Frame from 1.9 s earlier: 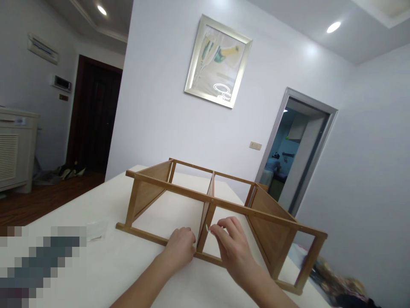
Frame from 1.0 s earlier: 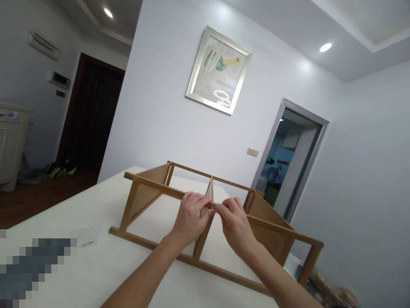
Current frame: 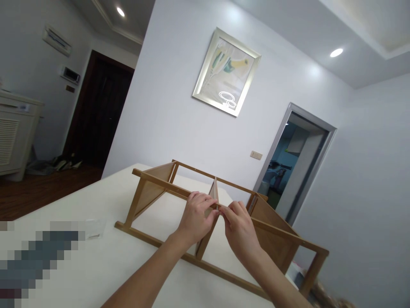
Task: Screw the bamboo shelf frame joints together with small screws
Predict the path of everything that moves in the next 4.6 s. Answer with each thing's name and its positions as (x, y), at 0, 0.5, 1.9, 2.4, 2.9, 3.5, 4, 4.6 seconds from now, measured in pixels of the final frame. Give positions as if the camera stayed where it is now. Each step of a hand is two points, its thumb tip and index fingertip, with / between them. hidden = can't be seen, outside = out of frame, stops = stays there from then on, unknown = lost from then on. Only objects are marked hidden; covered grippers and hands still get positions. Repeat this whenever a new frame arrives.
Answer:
small metal hex key: (218, 209) (217, 211) (212, 213) (274, 242) (289, 242) (284, 236) (277, 232) (277, 232)
left hand: (214, 209)/(219, 204) (214, 209)/(220, 203) (205, 203)/(212, 202) (188, 190)/(191, 189) (270, 234)/(275, 227) (276, 234)/(279, 232) (275, 232)/(272, 230) (273, 232)/(276, 234)
right hand: (224, 210)/(218, 213) (224, 213)/(216, 214) (219, 217)/(212, 219) (279, 249)/(272, 243) (299, 250)/(290, 247) (293, 242)/(283, 240) (290, 247)/(274, 236) (293, 235)/(278, 238)

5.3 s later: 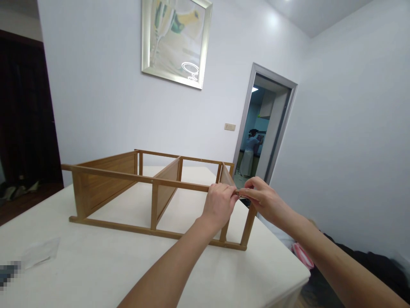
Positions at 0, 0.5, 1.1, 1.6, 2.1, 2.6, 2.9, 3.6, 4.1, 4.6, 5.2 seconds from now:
small metal hex key: (238, 192) (236, 193) (237, 194) (237, 196) (239, 196) (239, 196) (239, 197) (231, 233) (227, 248) stops
left hand: (237, 196)/(238, 194) (236, 194)/(237, 196) (236, 195)/(237, 193) (242, 200)/(239, 193) (240, 198)/(239, 192) (238, 196)/(240, 191) (238, 196)/(239, 191) (216, 235)/(219, 232) (222, 248)/(219, 247) stops
right hand: (246, 190)/(238, 197) (248, 189)/(237, 198) (246, 194)/(238, 197) (247, 195)/(238, 198) (247, 197)/(240, 197) (245, 201)/(239, 199) (245, 201)/(238, 198) (242, 236)/(232, 235) (237, 251)/(231, 257) stops

